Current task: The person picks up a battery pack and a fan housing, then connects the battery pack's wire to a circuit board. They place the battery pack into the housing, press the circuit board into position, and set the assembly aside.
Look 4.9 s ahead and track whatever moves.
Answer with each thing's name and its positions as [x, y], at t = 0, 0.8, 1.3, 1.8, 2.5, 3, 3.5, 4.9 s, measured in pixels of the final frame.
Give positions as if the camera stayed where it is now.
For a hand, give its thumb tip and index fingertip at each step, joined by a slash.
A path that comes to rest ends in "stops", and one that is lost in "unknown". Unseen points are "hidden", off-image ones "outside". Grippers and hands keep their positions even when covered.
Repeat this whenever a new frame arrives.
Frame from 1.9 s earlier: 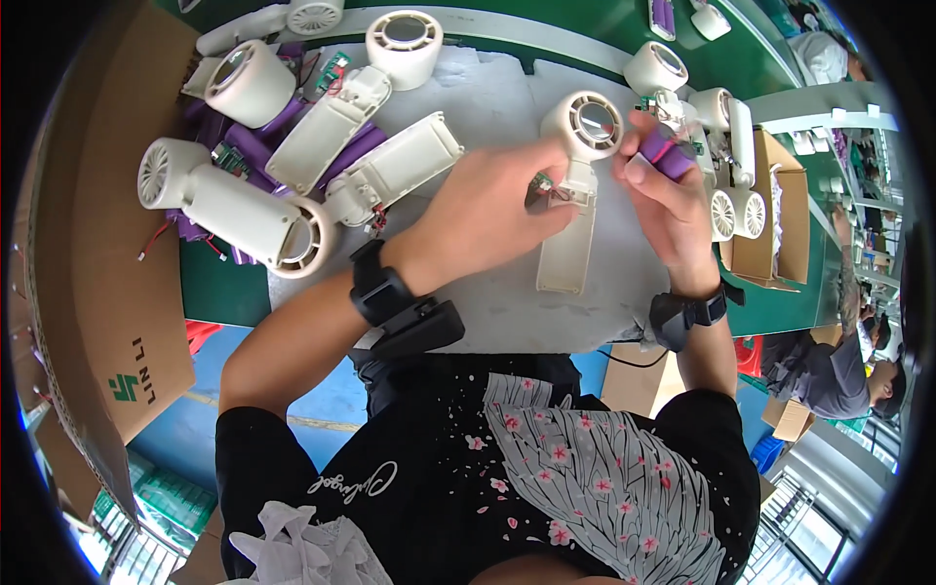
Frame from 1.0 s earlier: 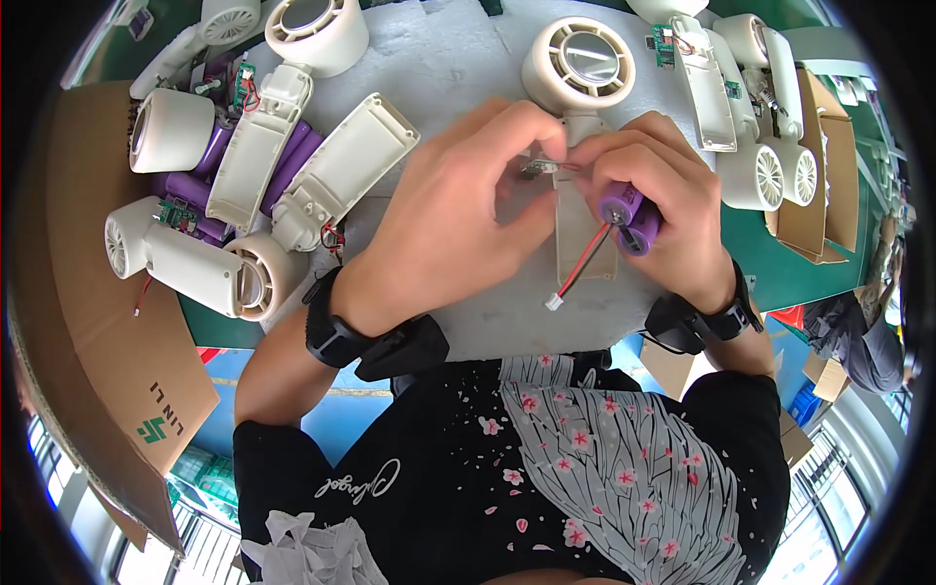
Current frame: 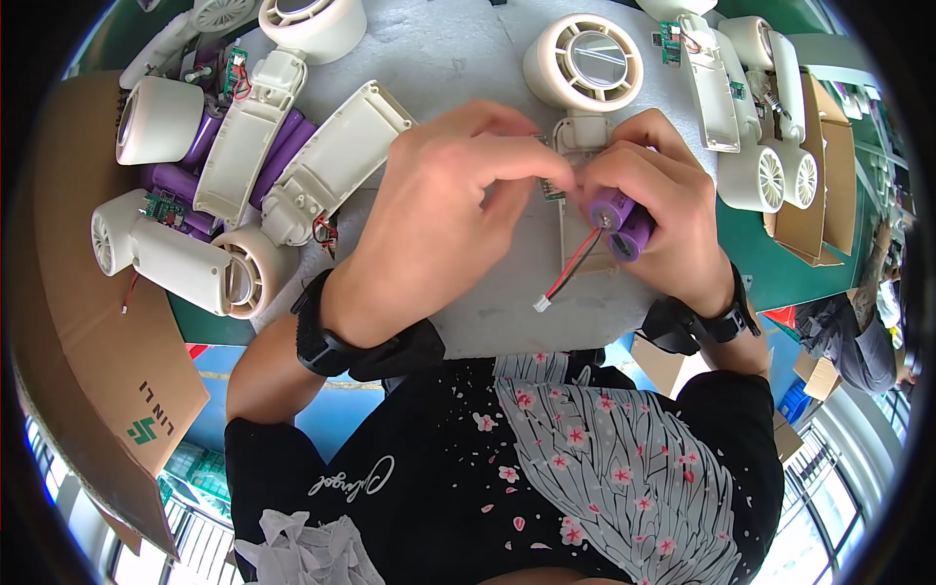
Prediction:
purple battery pack: [622, 224] [620, 227] [682, 188] [650, 182] [645, 183] [644, 184] [645, 183] [654, 200]
small green circuit board: [551, 181] [545, 170] [533, 162] [533, 160] [543, 145] [531, 147] [537, 138] [568, 152]
left hand: [508, 176]/[554, 161] [546, 205]/[562, 163] [541, 197]/[551, 163] [565, 188]/[567, 157] [554, 172]/[564, 139] [537, 187]/[563, 132] [536, 184]/[555, 122] [532, 178]/[583, 124]
right hand: [588, 202]/[590, 184] [579, 199]/[592, 193] [606, 166]/[618, 137] [586, 186]/[602, 163] [588, 181]/[580, 159] [587, 187]/[583, 168] [585, 188]/[583, 169] [580, 186]/[592, 169]

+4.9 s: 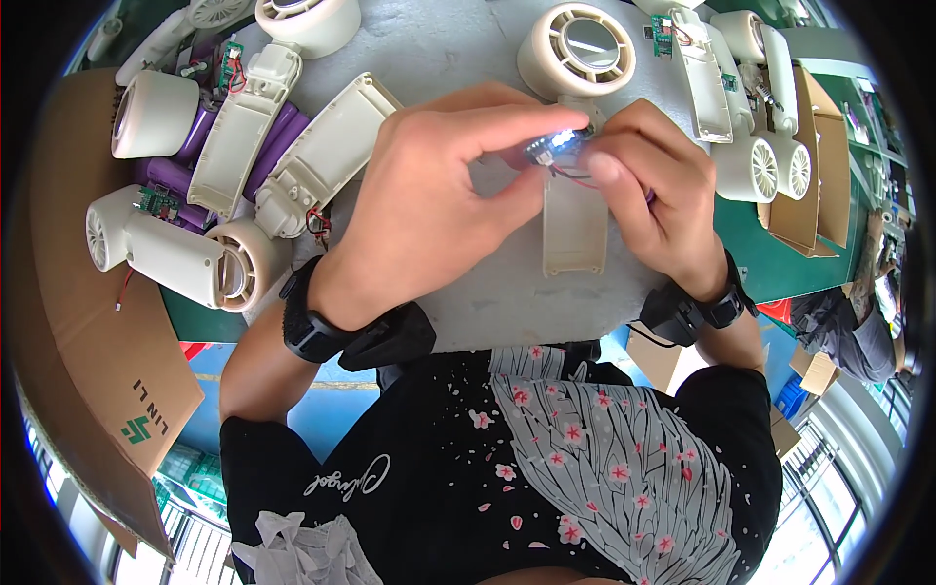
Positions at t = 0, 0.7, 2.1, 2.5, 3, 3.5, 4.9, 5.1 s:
purple battery pack: [646, 190] [635, 163] [635, 166] [632, 174] [633, 177] [634, 171] [635, 205] [629, 199]
left hand: [524, 169]/[574, 114] [531, 159]/[567, 117] [537, 179]/[572, 111] [539, 180]/[575, 112] [541, 179]/[576, 110] [548, 152]/[576, 125] [535, 167]/[578, 137] [534, 167]/[577, 136]
right hand: [572, 177]/[583, 160] [574, 161]/[593, 116] [588, 155]/[595, 128] [582, 162]/[586, 135] [586, 159]/[588, 133] [583, 157]/[595, 134] [641, 216]/[647, 194] [636, 222]/[641, 209]

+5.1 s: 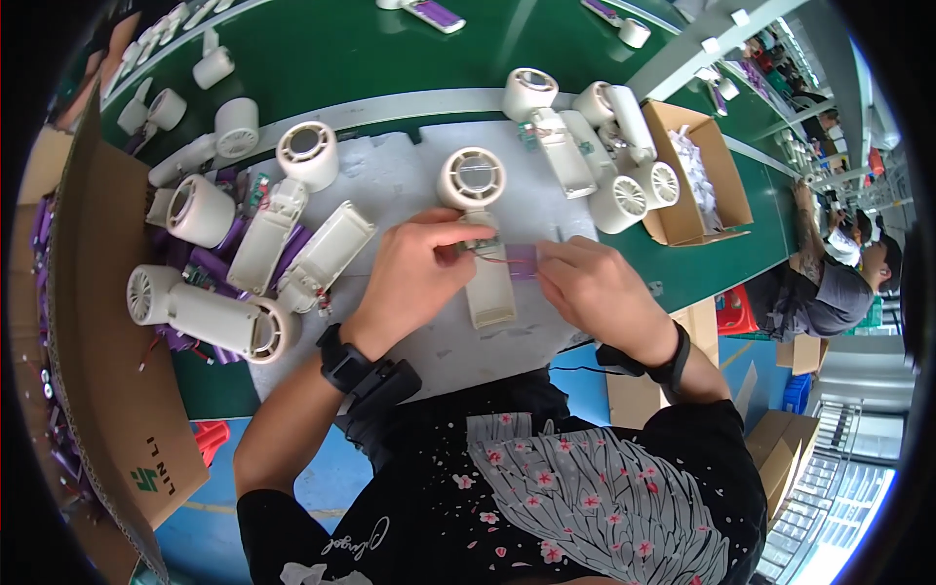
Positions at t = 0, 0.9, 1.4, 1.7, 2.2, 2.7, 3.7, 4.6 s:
purple battery pack: [532, 260] [534, 264] [539, 260] [537, 262] [536, 258] [538, 259] [551, 286] [504, 295]
left hand: [464, 259]/[489, 229] [459, 258]/[485, 232] [466, 257]/[489, 229] [467, 259]/[494, 233] [467, 256]/[490, 231] [473, 260]/[493, 233] [489, 257]/[497, 233] [473, 252]/[501, 227]
right hand: [549, 280]/[548, 267] [545, 280]/[548, 272] [556, 278]/[551, 267] [556, 280]/[557, 274] [566, 266]/[568, 261] [646, 236]/[648, 191] [581, 341]/[517, 244] [523, 337]/[502, 276]

